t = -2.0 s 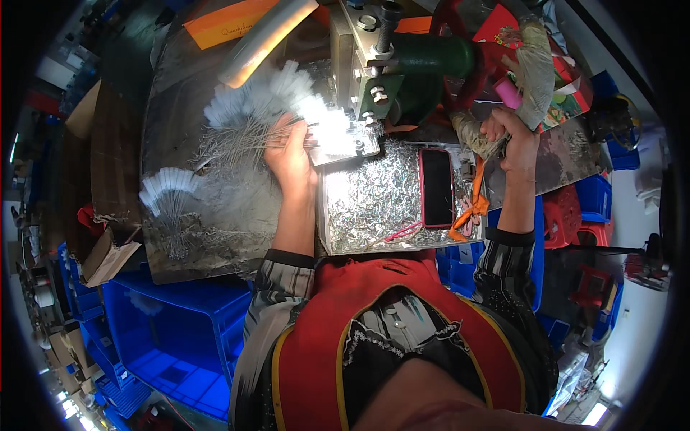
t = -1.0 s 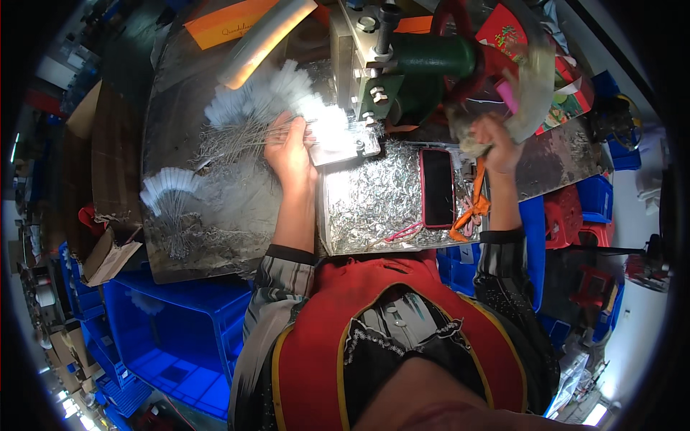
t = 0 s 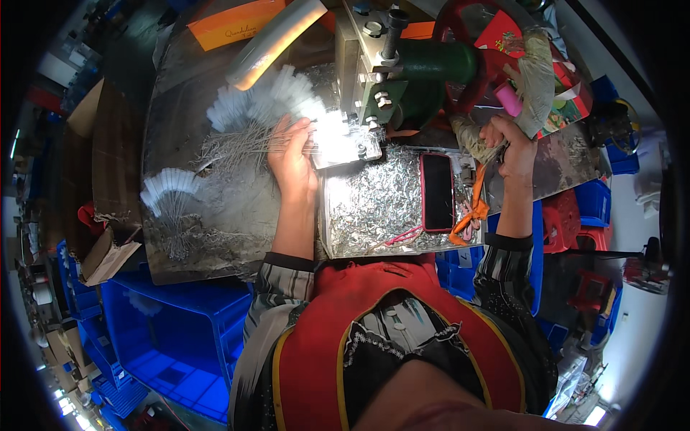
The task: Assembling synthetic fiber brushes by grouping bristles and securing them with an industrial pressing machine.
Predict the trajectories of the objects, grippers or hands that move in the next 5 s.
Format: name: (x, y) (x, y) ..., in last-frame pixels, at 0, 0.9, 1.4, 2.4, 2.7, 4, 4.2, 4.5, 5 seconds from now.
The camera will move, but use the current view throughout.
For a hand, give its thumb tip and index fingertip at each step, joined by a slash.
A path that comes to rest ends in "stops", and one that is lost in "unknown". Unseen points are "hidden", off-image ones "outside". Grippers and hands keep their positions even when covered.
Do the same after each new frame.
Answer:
left hand: (305, 130)/(289, 116) (306, 126)/(291, 114) (299, 122)/(285, 114) (299, 122)/(288, 113) (298, 122)/(288, 114) (303, 109)/(293, 103) (305, 104)/(296, 99) (307, 107)/(299, 101) (311, 111)/(298, 102)
right hand: (499, 116)/(502, 136) (489, 124)/(487, 134) (501, 115)/(503, 133) (501, 113)/(506, 133) (498, 117)/(497, 130) (499, 116)/(503, 136) (501, 113)/(506, 134) (499, 118)/(497, 124) (500, 116)/(505, 135)

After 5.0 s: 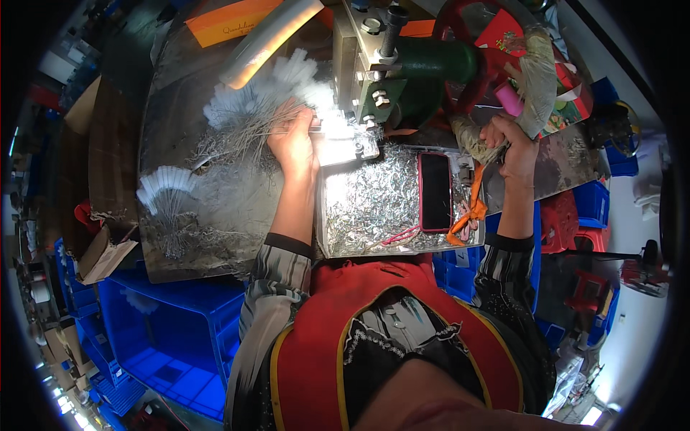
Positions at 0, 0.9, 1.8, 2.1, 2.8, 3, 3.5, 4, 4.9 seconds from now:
left hand: (308, 108)/(296, 100) (295, 115)/(283, 107) (311, 113)/(298, 105) (306, 113)/(297, 105) (303, 109)/(297, 105) (304, 108)/(297, 104) (290, 109)/(287, 108) stops
right hand: (500, 116)/(505, 136) (502, 112)/(507, 134) (494, 119)/(494, 130) (496, 117)/(499, 136) (495, 120)/(491, 126) (487, 124)/(484, 129) (500, 114)/(505, 135) stops

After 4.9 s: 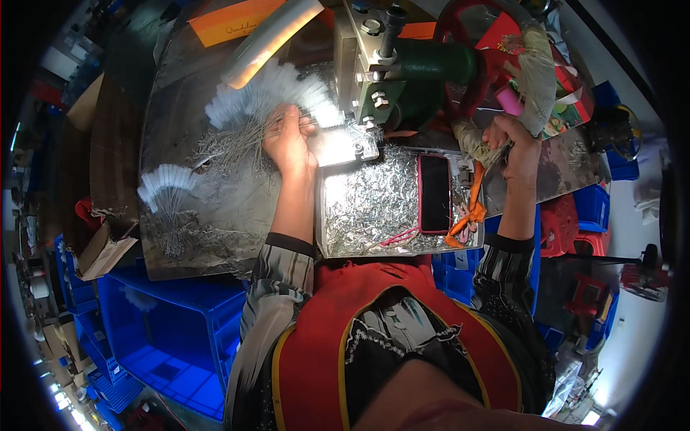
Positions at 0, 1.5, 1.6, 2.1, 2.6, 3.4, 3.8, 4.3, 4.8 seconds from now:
red press handwheel with taped rim: (500, 74) (492, 72) (493, 71) (490, 73) (489, 69) (486, 78) (488, 72) (492, 77) (506, 78)
large bunch of white wire brushes: (287, 108) (281, 126) (278, 128) (275, 119) (167, 150) (147, 170) (189, 186) (103, 320) (148, 327)
small bunch of white wire brushes: (168, 197) (168, 197) (168, 197) (168, 197) (163, 187) (146, 178) (190, 198) (108, 328) (148, 331)
left hand: (293, 107)/(291, 107) (297, 149)/(297, 144) (297, 162)/(288, 148) (271, 162)/(245, 136) (183, 194)/(177, 189) (174, 210)/(163, 209) (195, 216)/(187, 212) (131, 304)/(127, 307) (169, 318)/(167, 319)
right hand: (500, 116)/(503, 134) (479, 125)/(479, 137) (480, 125)/(479, 136) (478, 123)/(479, 129) (476, 122)/(480, 118) (481, 120)/(480, 130) (484, 116)/(485, 127) (494, 114)/(494, 120) (524, 115)/(519, 107)

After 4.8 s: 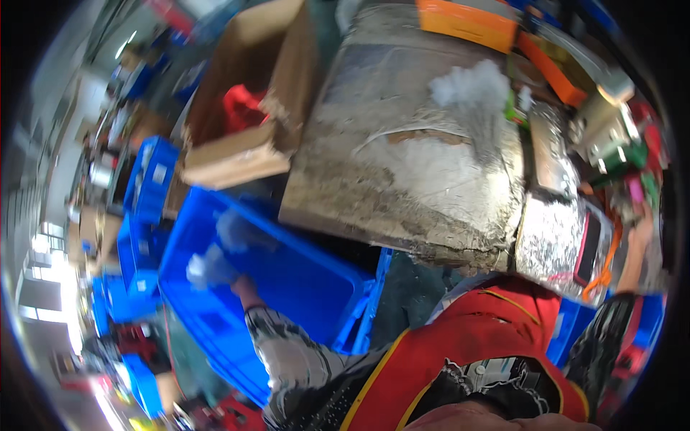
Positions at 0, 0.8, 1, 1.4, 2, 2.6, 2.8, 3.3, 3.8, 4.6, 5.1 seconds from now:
large bunch of white wire brushes: (213, 269) (232, 257) stops
pile of white wire brushes: (474, 99) (474, 99) (474, 99) (477, 98) (481, 107) (494, 108) (483, 110) (477, 109) (494, 98) (499, 100) (503, 99)
handful of white wire brushes: hidden hidden hidden hidden hidden hidden hidden hidden (401, 120) (398, 126) (413, 128)
left hand: (246, 272)/(241, 272) (319, 158)/(311, 143) (434, 143)/(417, 126) (469, 131)/(448, 115) (455, 145)/(450, 135) (437, 141)/(435, 134) (426, 145)/(427, 140) (442, 149)/(441, 139) (422, 156)/(413, 141) (410, 163)/(399, 151) (433, 147)/(433, 144)
right hand: (643, 203)/(641, 195) (637, 200)/(634, 202) (632, 202)/(629, 202) (525, 208)/(524, 196) (473, 142)/(476, 141) (501, 139)/(508, 141) (491, 147)/(497, 152) (462, 149)/(460, 142) (483, 141)/(484, 140) (458, 150)/(465, 148) (442, 152)/(442, 159)

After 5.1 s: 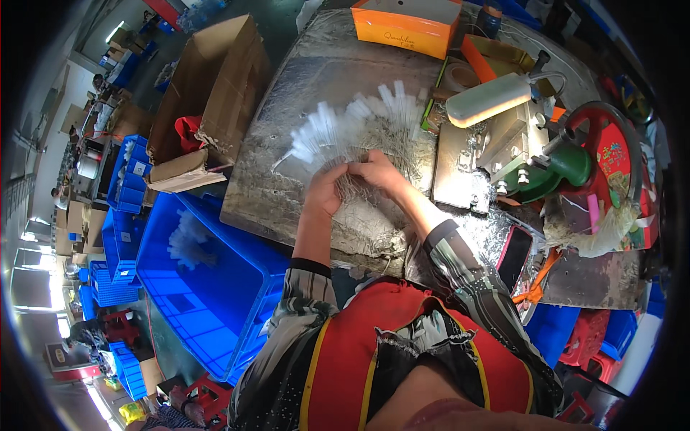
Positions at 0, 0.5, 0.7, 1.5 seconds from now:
handful of white wire brushes: (326, 143) (336, 131) (320, 139) (288, 154)
left hand: (343, 160)/(346, 157) (350, 157)/(350, 147) (335, 166)/(337, 161) (304, 169)/(307, 161)
right hand: (350, 165)/(352, 171) (358, 159)/(364, 161) (379, 148)/(386, 152) (408, 132)/(404, 143)

